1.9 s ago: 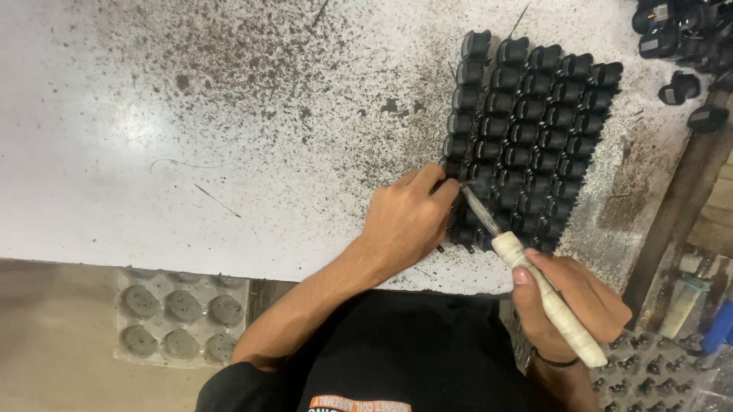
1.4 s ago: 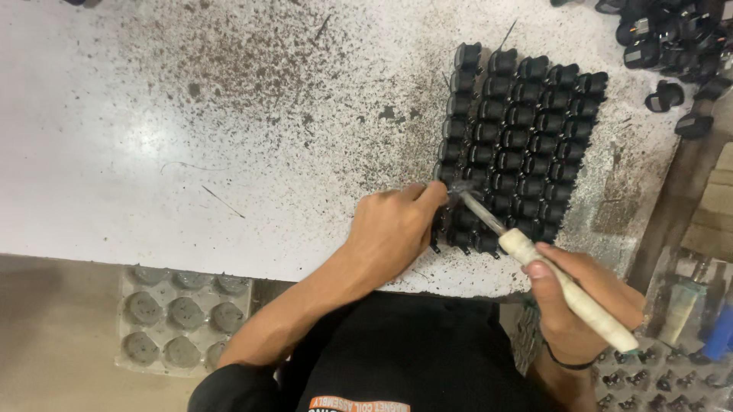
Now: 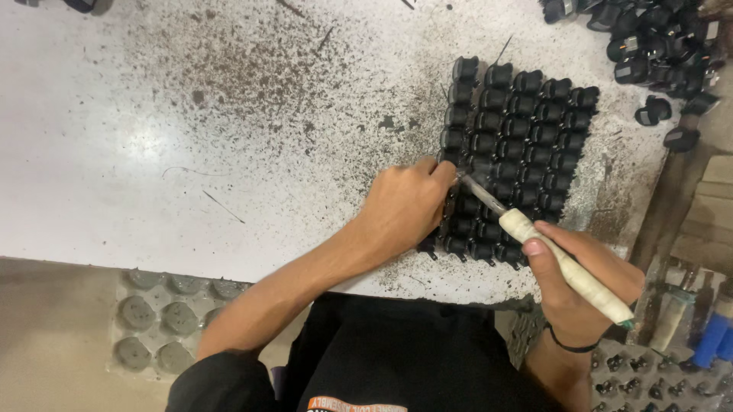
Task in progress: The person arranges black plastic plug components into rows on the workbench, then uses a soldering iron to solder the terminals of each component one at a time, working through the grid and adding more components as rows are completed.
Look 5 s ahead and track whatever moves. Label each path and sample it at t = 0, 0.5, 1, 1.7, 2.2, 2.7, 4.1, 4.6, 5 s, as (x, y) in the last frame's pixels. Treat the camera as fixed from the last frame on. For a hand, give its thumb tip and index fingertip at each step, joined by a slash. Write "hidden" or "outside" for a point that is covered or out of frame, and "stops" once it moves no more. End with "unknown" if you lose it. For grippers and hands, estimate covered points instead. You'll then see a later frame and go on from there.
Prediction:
white-handled soldering iron: (543, 246) (548, 228) (543, 223) (544, 220) (549, 204) (534, 209) (527, 178) (525, 167) (535, 156)
thin solder wire: (457, 174) (460, 144) (465, 150) (461, 149) (460, 115) (459, 132) (450, 109) (460, 105) (452, 53)
left hand: (437, 188)/(449, 176) (432, 155)/(452, 140) (444, 166)/(447, 158) (453, 154)/(453, 148) (436, 117)/(458, 101) (441, 143)/(451, 132) (431, 116)/(446, 106) (450, 112)/(458, 103) (437, 18)/(461, 18)
right hand: (533, 236)/(546, 227) (549, 223)/(550, 214) (533, 211)/(546, 201) (535, 213)/(548, 199) (558, 200)/(557, 185) (527, 199)/(542, 179) (529, 171)/(540, 149) (527, 165)/(536, 144) (547, 155)/(555, 137)

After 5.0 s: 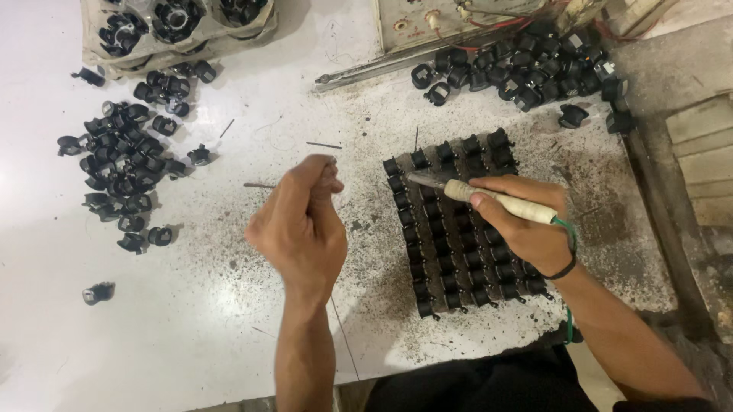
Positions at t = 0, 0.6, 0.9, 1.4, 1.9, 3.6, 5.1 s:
white-handled soldering iron: (481, 197) (471, 191) (465, 188) (462, 187) outside outside hidden
blue-handled soldering iron: hidden hidden hidden hidden outside outside (567, 323)
thin solder wire: (337, 183) (395, 172) (397, 172) (394, 167) (401, 200) (592, 410) (458, 340)
left hand: (317, 171)/(329, 165) (383, 182)/(391, 171) (388, 183)/(394, 172) (386, 173)/(390, 169) (396, 211)/(397, 207) (579, 407)/(591, 406) (446, 338)/(461, 331)
right hand: (476, 198)/(475, 181) (462, 189)/(461, 173) (452, 189)/(450, 174) (449, 188)/(447, 173) outside outside (602, 336)/(559, 303)

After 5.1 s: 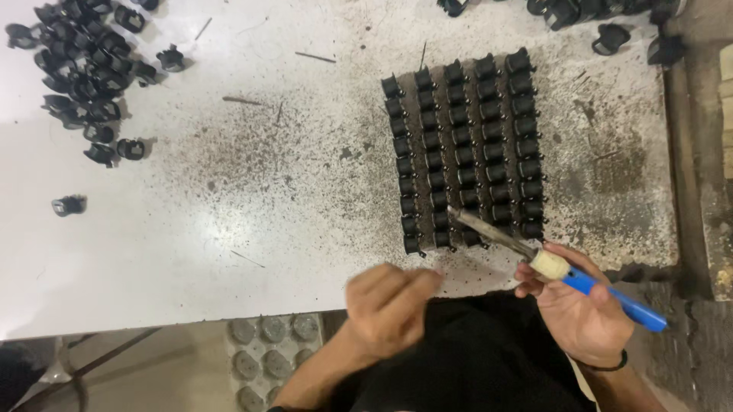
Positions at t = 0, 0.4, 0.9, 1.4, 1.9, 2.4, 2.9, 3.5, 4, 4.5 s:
blue-handled soldering iron: (557, 270) (530, 320) (523, 307) (526, 314) (523, 314) (524, 313) (529, 289) (525, 279) (527, 283) (523, 285)
thin solder wire: (440, 278) (414, 249) (419, 249) (415, 249) (417, 249) (416, 249) (392, 239) (418, 228) stops
left hand: (428, 276)/(444, 269) (403, 260)/(410, 244) (403, 259)/(412, 246) (403, 263)/(413, 246) (403, 261)/(411, 247) (406, 261)/(410, 247) (377, 251)/(386, 228) (406, 245)/(412, 230) stops
right hand: (590, 285)/(550, 251) (508, 313)/(511, 290) (507, 306)/(505, 284) (505, 309)/(508, 286) (504, 311)/(506, 287) (504, 311)/(506, 285) (521, 289)/(519, 266) (514, 281)/(508, 260) stops

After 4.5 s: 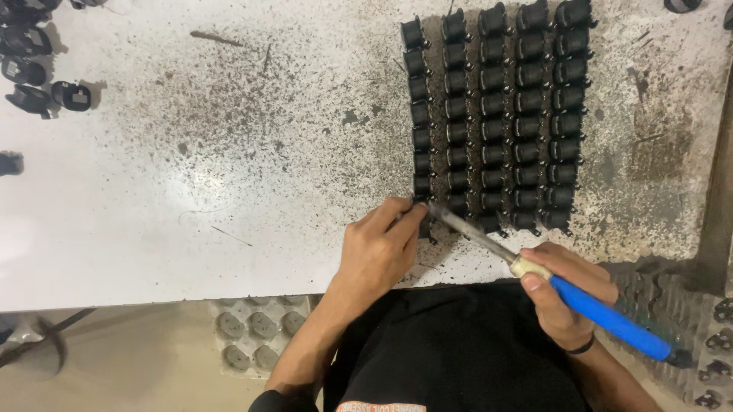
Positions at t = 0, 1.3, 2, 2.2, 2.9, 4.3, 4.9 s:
blue-handled soldering iron: (547, 280) (552, 254) (550, 257) (553, 258) (554, 235) (556, 229) (567, 202)
thin solder wire: (427, 206) (432, 185) (428, 184) (429, 182) (429, 160) (430, 156) (345, 127)
left hand: (414, 220)/(421, 207) (411, 205)/(425, 185) (415, 198)/(424, 183) (415, 196)/(422, 184) (405, 177)/(422, 155) (415, 170)/(423, 158) (333, 143)/(364, 127)
right hand: (532, 272)/(530, 246) (541, 249)/(531, 229) (539, 251)/(534, 227) (536, 252)/(532, 226) (540, 228)/(534, 211) (540, 220)/(534, 199) (558, 195)/(546, 181)

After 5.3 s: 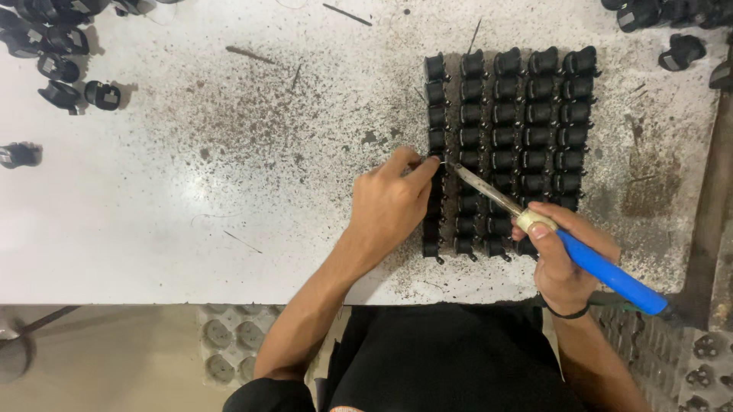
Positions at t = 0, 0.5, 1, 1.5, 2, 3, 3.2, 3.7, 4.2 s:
blue-handled soldering iron: (554, 235) (559, 226) (562, 228) (592, 219) (559, 206) (562, 200) (561, 200) (591, 181) (559, 177)
thin solder wire: (442, 162) (445, 160) (444, 159) (448, 158) (444, 138) (444, 135) (443, 134) (470, 129) (444, 112)
left hand: (423, 177)/(435, 162) (426, 170)/(441, 161) (429, 172)/(439, 161) (436, 169)/(443, 162) (419, 149)/(439, 129) (428, 147)/(439, 137) (429, 145)/(437, 137) (434, 140)/(445, 136) (420, 122)/(436, 112)
right hand: (540, 224)/(536, 206) (547, 216)/(537, 202) (549, 218)/(542, 202) (580, 208)/(569, 194) (544, 195)/(539, 177) (551, 185)/(543, 168) (550, 186)/(543, 167) (577, 168)/(567, 151) (544, 166)/(541, 148)

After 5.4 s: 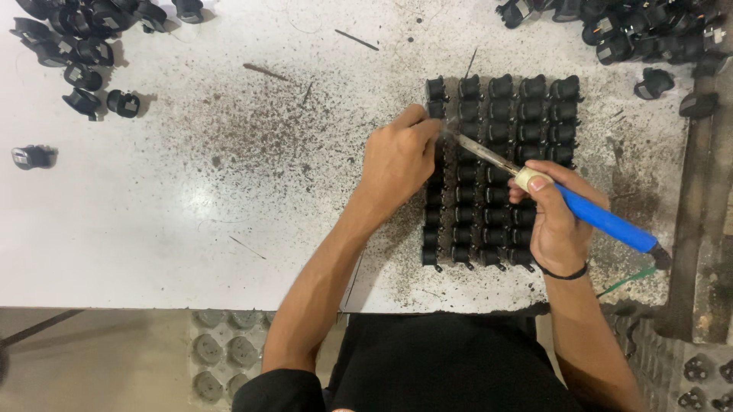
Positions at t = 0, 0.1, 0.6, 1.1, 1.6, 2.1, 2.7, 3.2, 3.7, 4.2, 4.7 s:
blue-handled soldering iron: (552, 190) (553, 189) (559, 160) (555, 157) (556, 155) (558, 156) (566, 138) (552, 134) (557, 133) (557, 133) (562, 129)
thin solder wire: (442, 124) (444, 123) (441, 68) (444, 103) (443, 104) (444, 106) (504, 24) (444, 85) stops
left hand: (429, 134)/(437, 129) (434, 132)/(437, 129) (425, 81)/(439, 62) (432, 109)/(436, 110) (432, 117)/(439, 111) (431, 113)/(438, 107) (448, 69)/(466, 54) (425, 98)/(434, 89) (433, 84)/(433, 89) stops
right hand: (538, 179)/(531, 163) (542, 177)/(534, 161) (544, 148)/(537, 134) (538, 146)/(531, 132) (543, 143)/(534, 131) (546, 144)/(537, 130) (555, 123)/(547, 112) (538, 125)/(533, 110) (540, 122)/(533, 108) (542, 120)/(534, 107) (549, 117)/(540, 105)

